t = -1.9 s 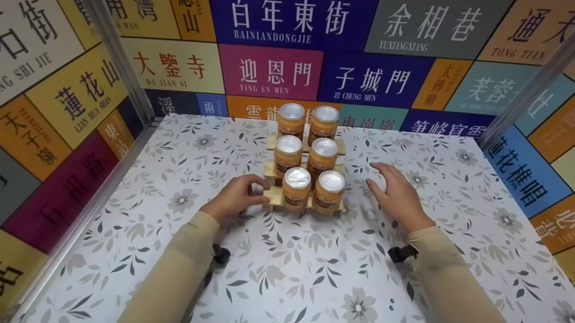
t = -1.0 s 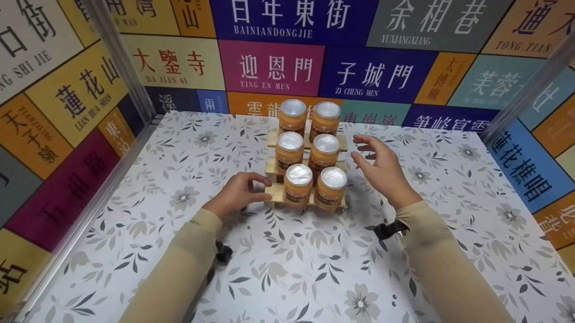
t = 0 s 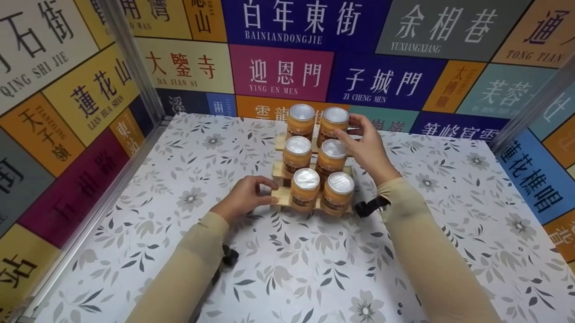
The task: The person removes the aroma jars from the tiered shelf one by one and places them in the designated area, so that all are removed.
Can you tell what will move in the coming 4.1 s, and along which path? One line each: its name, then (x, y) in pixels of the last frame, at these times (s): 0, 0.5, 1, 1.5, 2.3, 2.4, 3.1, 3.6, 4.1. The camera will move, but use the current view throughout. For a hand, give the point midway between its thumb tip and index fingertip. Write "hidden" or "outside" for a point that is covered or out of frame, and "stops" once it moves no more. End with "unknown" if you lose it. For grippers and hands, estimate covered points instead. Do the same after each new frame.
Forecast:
orange jar with silver lid: (333, 124) (333, 123) (342, 125) (363, 132) (379, 150) (378, 153) (373, 169) stops
right hand: (346, 117) (341, 113) (351, 115) (371, 118) (388, 136) (387, 139) (383, 158) (383, 159) (383, 147)

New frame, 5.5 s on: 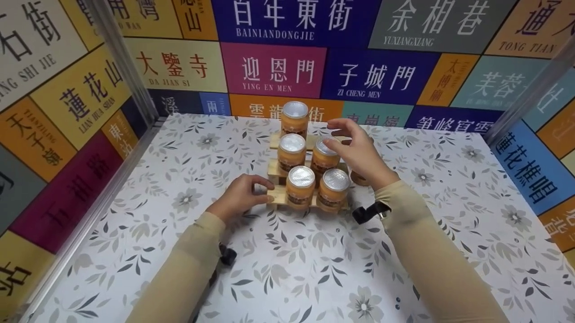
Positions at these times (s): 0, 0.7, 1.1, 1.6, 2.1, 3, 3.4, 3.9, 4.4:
orange jar with silver lid: (294, 119) (294, 119) (294, 118) (295, 119) (314, 118) (364, 128) (384, 138) (402, 147) (402, 161)
right hand: (332, 127) (310, 113) (302, 110) (304, 110) (322, 107) (375, 113) (396, 121) (415, 130) (414, 145)

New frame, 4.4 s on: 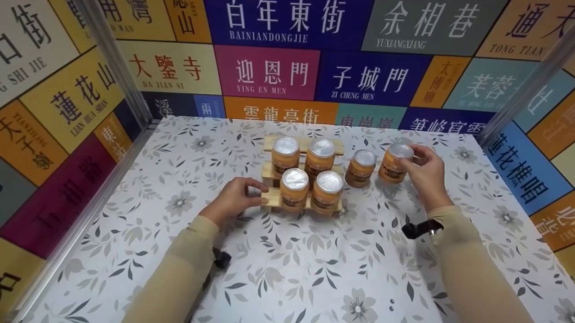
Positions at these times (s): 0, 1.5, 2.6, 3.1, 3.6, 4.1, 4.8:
right hand: (407, 146) (403, 151) (368, 157) (354, 153) (341, 151) (333, 147) (328, 145)

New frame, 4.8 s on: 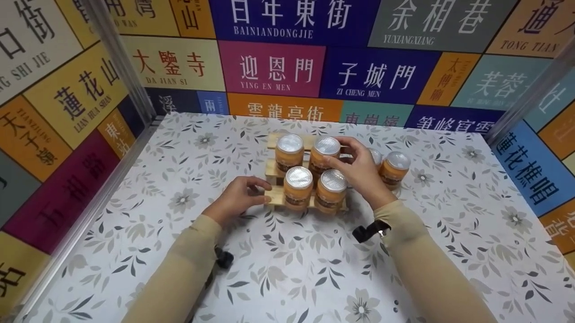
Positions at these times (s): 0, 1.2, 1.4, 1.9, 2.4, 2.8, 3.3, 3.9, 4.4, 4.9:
orange jar with silver lid: (324, 155) (348, 148) (357, 151) (370, 166) (371, 179) (370, 185) stops
right hand: (333, 143) (361, 133) (369, 136) (380, 152) (379, 167) (380, 173) (379, 176) (380, 172) (380, 162) (365, 160)

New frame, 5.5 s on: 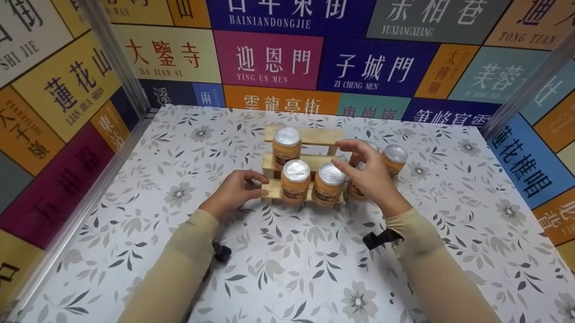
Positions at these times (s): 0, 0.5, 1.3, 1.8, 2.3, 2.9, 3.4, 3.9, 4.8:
orange jar with silver lid: (287, 146) (287, 146) (287, 146) (287, 146) (286, 146) (289, 141) (307, 137) (337, 137) (380, 149)
right hand: (342, 148) (327, 144) (307, 137) (297, 136) (294, 136) (296, 131) (314, 125) (347, 123) (391, 135)

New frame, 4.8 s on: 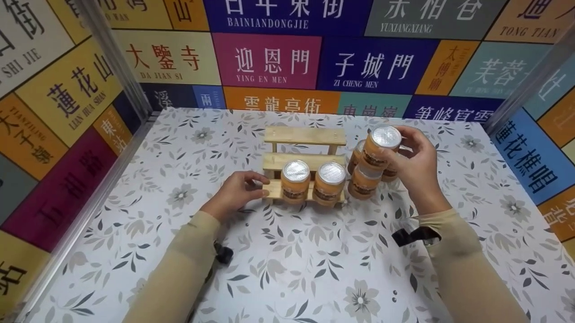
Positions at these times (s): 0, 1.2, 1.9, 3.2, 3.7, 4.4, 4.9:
orange jar with silver lid: (380, 147) (406, 165) (399, 178) (393, 182) (391, 184) (391, 184) hidden
right hand: (391, 133) (418, 152) (411, 165) (404, 168) (403, 161) (385, 159) (367, 165)

